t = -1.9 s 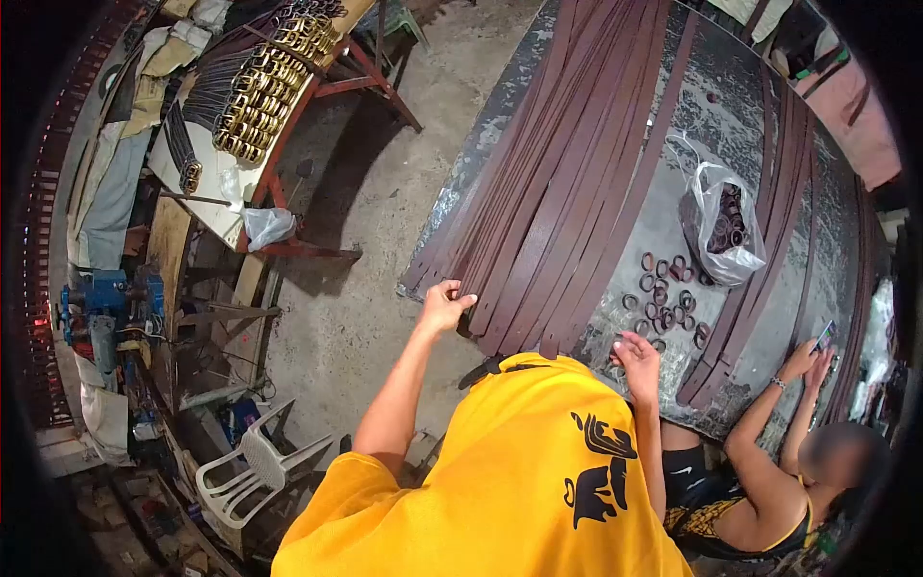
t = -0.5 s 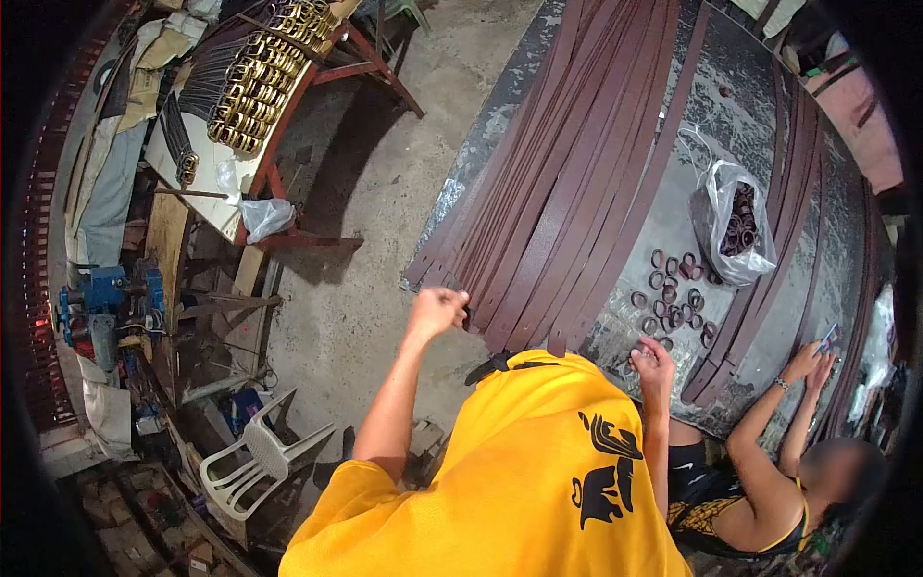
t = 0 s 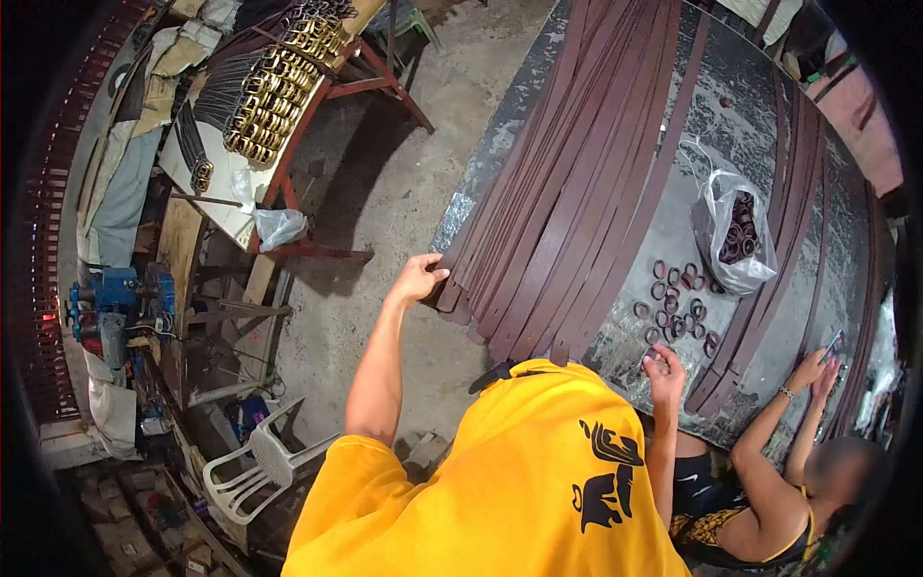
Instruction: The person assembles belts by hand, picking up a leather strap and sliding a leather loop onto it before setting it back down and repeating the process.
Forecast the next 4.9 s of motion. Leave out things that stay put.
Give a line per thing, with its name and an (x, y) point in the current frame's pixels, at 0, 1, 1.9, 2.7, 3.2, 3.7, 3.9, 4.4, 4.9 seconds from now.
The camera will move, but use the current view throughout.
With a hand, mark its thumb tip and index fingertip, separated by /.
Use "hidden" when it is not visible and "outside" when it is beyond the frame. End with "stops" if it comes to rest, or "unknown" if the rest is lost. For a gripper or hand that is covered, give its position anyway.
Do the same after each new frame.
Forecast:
brown leather strap: hidden hidden hidden hidden hidden (575, 199) (579, 197) (609, 193) (612, 192)
small leather loop: (652, 358) (643, 346) (684, 348) (682, 340) (678, 347) (673, 347) (652, 341) (624, 334) (616, 328)
bunch of brown leather straps: (545, 166) (555, 175) (596, 174) stops
left hand: (446, 275)/(444, 258) (448, 268)/(435, 245) (541, 294)/(542, 282) (553, 303)/(555, 292) (539, 293)/(532, 279) (544, 299)/(529, 269) (544, 299)/(531, 283) (593, 300)/(591, 254) (601, 306)/(601, 264)
right hand: (646, 360)/(653, 347) (635, 353)/(646, 341) (680, 347)/(689, 342) (682, 343)/(683, 339) (675, 349)/(681, 342) (674, 349)/(678, 340) (650, 346)/(657, 329) (625, 346)/(629, 320) (614, 341)/(619, 317)

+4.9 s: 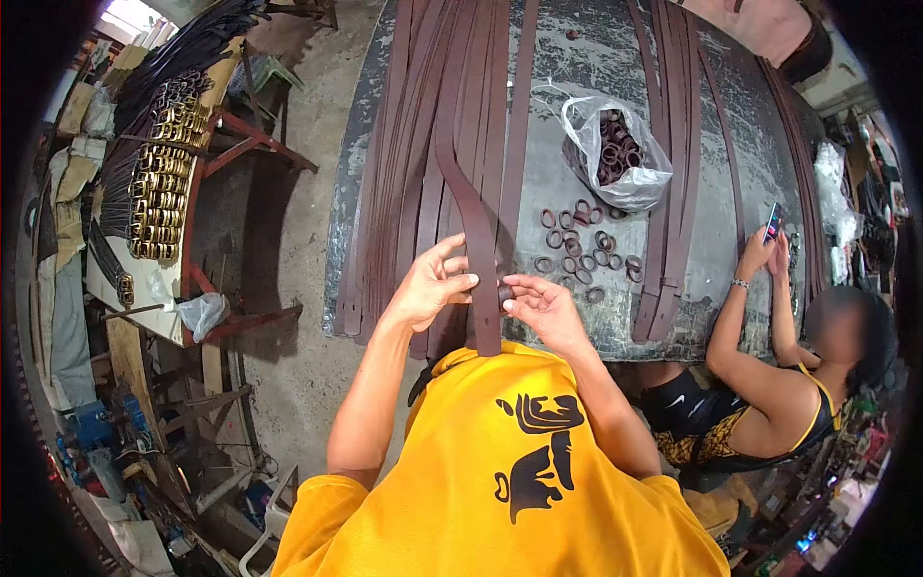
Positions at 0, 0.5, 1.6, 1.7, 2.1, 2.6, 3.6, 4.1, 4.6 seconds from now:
brown leather strap: (448, 166) (446, 159) (434, 171) (438, 172) (442, 171) (451, 156) (445, 183) stops
small leather loop: (505, 293) (506, 291) (542, 288) (545, 289) (544, 288) (533, 269) (525, 309) (522, 306) (517, 299)
left hand: (476, 279)/(467, 238) (481, 279)/(473, 236) (476, 224)/(462, 199) (482, 222)/(465, 201) (487, 228)/(470, 206) (525, 259)/(517, 256) (514, 316)/(515, 303) (510, 302)/(508, 292) (498, 290)/(497, 285)
right hand: (507, 306)/(505, 281) (508, 306)/(508, 282) (543, 300)/(543, 275) (543, 300)/(544, 275) (543, 297)/(546, 274) (532, 287)/(539, 267) (529, 323)/(532, 284) (533, 327)/(533, 291) (532, 331)/(533, 294)

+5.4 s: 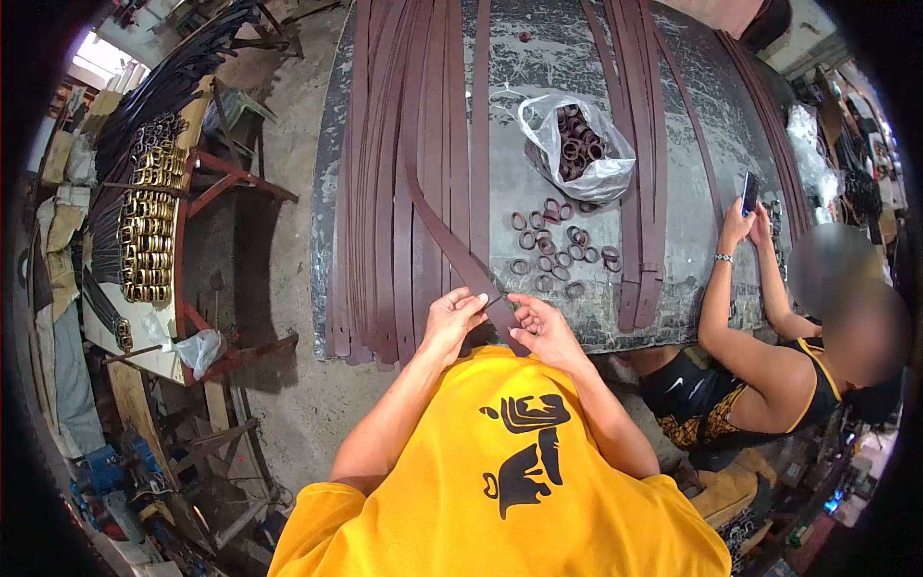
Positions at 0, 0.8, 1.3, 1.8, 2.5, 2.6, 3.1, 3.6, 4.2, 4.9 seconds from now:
brown leather strap: (412, 185) (423, 133) (433, 147) outside hidden hidden (712, 112) (648, 190) (646, 140) (676, 152)
small leather loop: (496, 303) (503, 284) (507, 317) (593, 359) (685, 375) (688, 334) (673, 358) (635, 374) hidden hidden
left hand: (480, 293)/(478, 293) (490, 272)/(483, 279) (484, 252)/(488, 240) outside unknown
right hand: (515, 336)/(509, 301) (505, 294)/(496, 285) (515, 318)/(507, 306) (597, 372)/(581, 352) (676, 392)/(679, 376) (685, 351)/(679, 322) (671, 373)/(668, 358) (636, 383)/(632, 370) (636, 270)/(647, 261) unknown

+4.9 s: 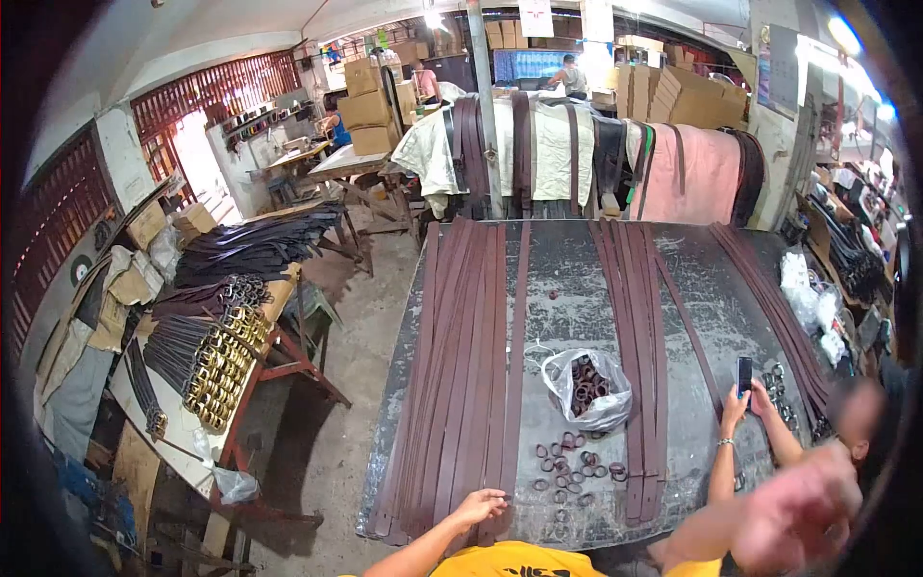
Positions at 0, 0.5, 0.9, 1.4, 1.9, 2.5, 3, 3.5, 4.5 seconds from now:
left hand: (501, 499)/(504, 494) (497, 499)/(500, 495) (496, 497)/(499, 492) (498, 497)/(501, 492) (496, 499)/(499, 493) (496, 500)/(499, 495) (493, 498)/(496, 492) (474, 501)/(463, 482) (503, 491)/(505, 481)
right hand: (788, 529)/(808, 504) (677, 576)/outside (671, 548)/(716, 538) (689, 551)/(728, 545) (662, 465)/(678, 439) (653, 397)/(656, 373) (640, 366)/(640, 350) (728, 459)/(739, 451) (551, 515)/(550, 504)

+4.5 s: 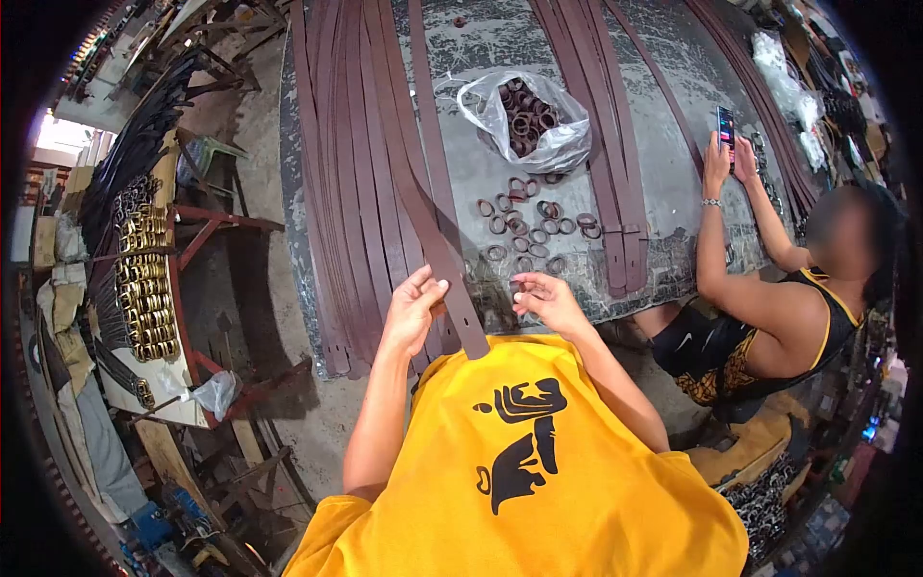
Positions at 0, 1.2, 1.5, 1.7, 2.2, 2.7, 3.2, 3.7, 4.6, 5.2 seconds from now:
brown leather strap: (405, 180) (406, 196) (400, 205) (400, 205) (400, 205) (422, 189) (424, 194) (422, 185) (400, 189) (400, 189)
brown leather strap: (434, 144) (434, 144) (434, 144) (434, 144) (434, 144) (434, 144) (434, 144) (434, 144) (434, 144) (424, 175)
small leather loop: (516, 287) (471, 292) (520, 302) (525, 301) (527, 293) (558, 266) (538, 271) (513, 283) (500, 285) (497, 283)
left hand: (445, 283)/(445, 267) (431, 306)/(426, 275) (401, 335)/(394, 319) (418, 324)/(409, 311) (415, 300)/(405, 292) (452, 320)/(434, 307) (459, 297)/(445, 267) (464, 284)/(454, 263) (415, 311)/(404, 299) (465, 288)/(442, 270)
right hand: (518, 298)/(513, 282) (473, 301)/(468, 279) (520, 309)/(518, 290) (527, 308)/(526, 290) (524, 301)/(530, 283) (557, 269)/(563, 252) (538, 281)/(536, 257) (513, 288)/(510, 274) (500, 295)/(496, 275) (496, 292)/(495, 273)

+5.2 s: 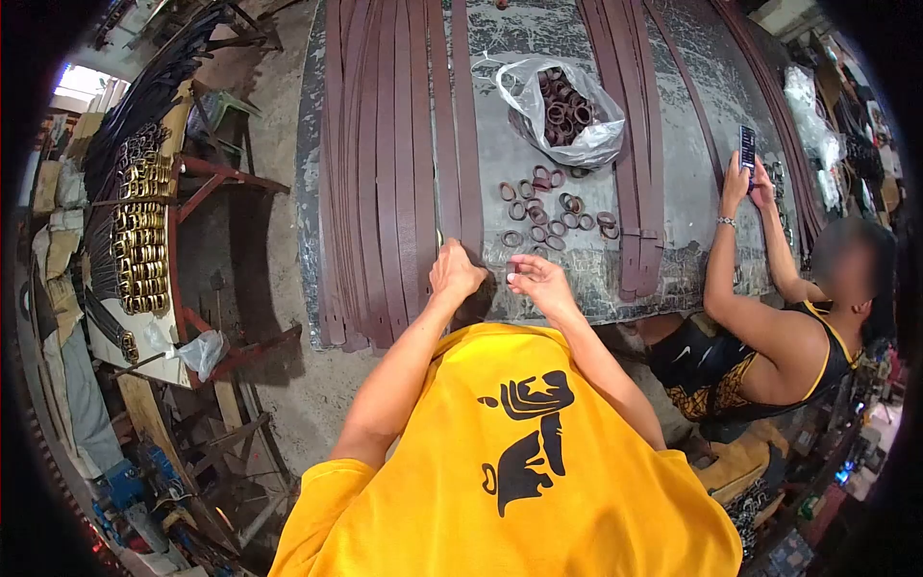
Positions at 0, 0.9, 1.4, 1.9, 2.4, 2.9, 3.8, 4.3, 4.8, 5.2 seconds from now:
brown leather strap: (467, 144) (465, 152) (474, 149) (485, 144) (482, 148) (492, 140) (523, 120) (541, 110) (557, 44) hidden
small leather loop: (512, 270) (499, 260) (535, 267) (527, 255) (515, 280) (520, 277) (524, 268) (529, 266) (599, 334) (665, 437)
left hand: (478, 270)/(456, 249) (475, 248)/(474, 247) (494, 209)/(483, 216) (514, 236)/(516, 240) (511, 281)/(518, 268) (509, 271)/(520, 255) (510, 257)/(520, 255) (521, 263)/(533, 253) (483, 9)/(512, 10) unknown
right hand: (510, 279)/(511, 260) (504, 270)/(500, 250) (537, 273)/(541, 256) (530, 261)/(534, 247) (526, 301)/(536, 269) (530, 307)/(536, 277) (527, 280)/(525, 275) (529, 285)/(527, 280) (595, 339)/(590, 323) (668, 451)/(664, 427)

